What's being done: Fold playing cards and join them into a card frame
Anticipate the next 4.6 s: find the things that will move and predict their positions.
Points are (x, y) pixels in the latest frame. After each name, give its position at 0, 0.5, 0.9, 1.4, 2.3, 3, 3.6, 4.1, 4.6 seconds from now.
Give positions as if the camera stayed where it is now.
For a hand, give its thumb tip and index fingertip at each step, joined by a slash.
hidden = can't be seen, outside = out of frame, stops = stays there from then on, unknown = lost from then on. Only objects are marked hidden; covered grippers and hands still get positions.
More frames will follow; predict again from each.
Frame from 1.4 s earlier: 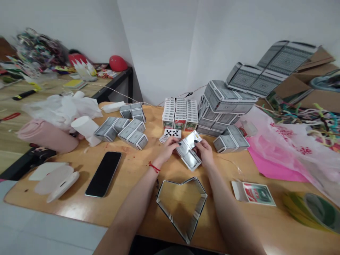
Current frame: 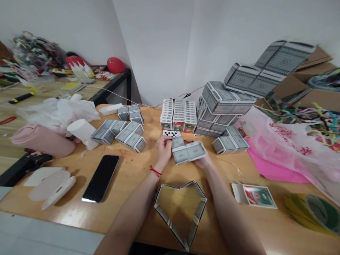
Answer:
folded playing card assembly: (186, 151) (186, 140) (186, 141) (186, 143) (186, 142) (188, 141) (190, 140) (189, 140) (187, 139)
left hand: (170, 142)/(172, 140) (168, 138)/(170, 136) (172, 139)/(176, 138) (174, 144)/(176, 142) (174, 141)/(174, 146) (175, 141)/(175, 148) (176, 142)/(177, 148) (177, 142)/(177, 145) (166, 139)/(170, 138)

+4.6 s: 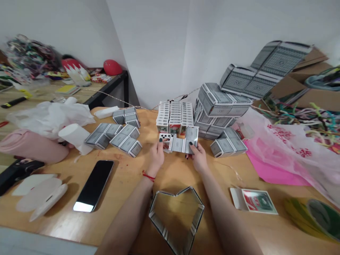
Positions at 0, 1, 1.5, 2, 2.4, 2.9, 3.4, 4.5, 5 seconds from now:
folded playing card assembly: (183, 142) (182, 146) (178, 156) (182, 151) (183, 149) (174, 144) (173, 149) stops
black-suit playing card: (166, 136) (166, 136) (168, 138) (173, 140) (180, 135) (190, 141) (196, 143) stops
left hand: (162, 143)/(167, 142) (170, 149)/(175, 144) (168, 150)/(172, 152) (165, 146)/(170, 140) (177, 154)/(179, 150) (168, 147)/(169, 139) (168, 147)/(170, 143) stops
right hand: (191, 144)/(191, 145) (188, 148)/(184, 146) (185, 150)/(183, 149) (190, 146)/(189, 147) (190, 146)/(188, 142) (196, 145)/(198, 143) (200, 147)/(202, 145) stops

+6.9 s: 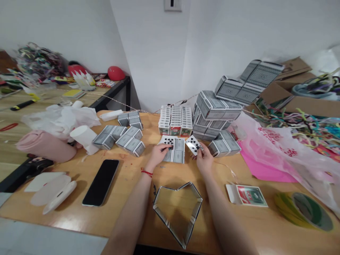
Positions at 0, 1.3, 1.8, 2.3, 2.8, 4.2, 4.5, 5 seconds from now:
folded playing card assembly: (175, 151) (175, 156) stops
black-suit playing card: (194, 145) (192, 152) (193, 154) (192, 155) (193, 154) (192, 155) (190, 158) (191, 157)
left hand: (168, 149)/(172, 147) (172, 157)/(175, 147) stops
right hand: (198, 149)/(198, 143) (191, 155)/(192, 155) (191, 153)/(189, 155) (190, 153)/(190, 156) (191, 152)/(189, 155) (190, 154)/(192, 157) (188, 158)/(188, 158) (190, 158)/(190, 157)

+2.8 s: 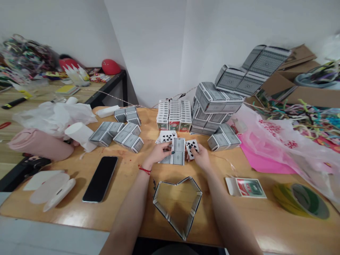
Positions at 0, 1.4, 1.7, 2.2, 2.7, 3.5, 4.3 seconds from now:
right hand: (191, 147)/(189, 149) (189, 149)/(191, 151) (187, 153)/(187, 153) (189, 153)/(189, 152) (190, 149)/(190, 145) (191, 150)/(189, 148) (193, 147)/(194, 144)

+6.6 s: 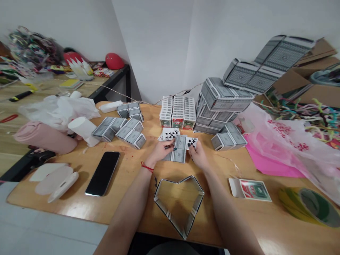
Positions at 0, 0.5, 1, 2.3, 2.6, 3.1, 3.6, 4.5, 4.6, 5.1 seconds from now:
folded playing card assembly: (178, 149) (178, 150) (178, 150) (178, 149) (179, 150) (179, 150) (179, 150) (174, 155) stops
black-suit playing card: (192, 143) (191, 143) (190, 142) (189, 142) (190, 143) (190, 143) (190, 143) (184, 142) (184, 142) (180, 144)
left hand: (175, 149)/(176, 140) (175, 149)/(176, 140) (175, 149)/(176, 140) (172, 147)/(175, 146) (175, 147)/(175, 145) (175, 147)/(175, 149) (175, 146)/(174, 149) (174, 145)/(175, 141) stops

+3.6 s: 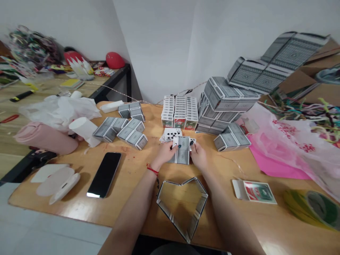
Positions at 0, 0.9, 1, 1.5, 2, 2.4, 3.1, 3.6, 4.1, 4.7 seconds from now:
folded playing card assembly: (181, 151) (176, 156) (177, 156) (175, 157) (172, 159) (171, 159) (175, 160) (174, 160) (173, 160) (175, 159)
black-suit playing card: (192, 144) (187, 143) (186, 142) (182, 145) (180, 144) stops
left hand: (177, 147)/(176, 150) (176, 145)/(177, 142) (177, 145)/(178, 142) (176, 145)/(178, 144) (175, 145)/(178, 144) (176, 144)/(178, 142) (177, 145)/(178, 142) (180, 147)/(178, 145) (178, 146)/(178, 145) (178, 143)/(180, 143)
right hand: (191, 144)/(189, 148) (188, 148)/(186, 147) (187, 148)/(184, 148) (185, 150)/(181, 147) (180, 152)/(179, 143) (178, 153)/(177, 142) (184, 150)/(182, 152) (182, 151)/(180, 154) (181, 152)/(179, 154) (182, 148)/(181, 154)

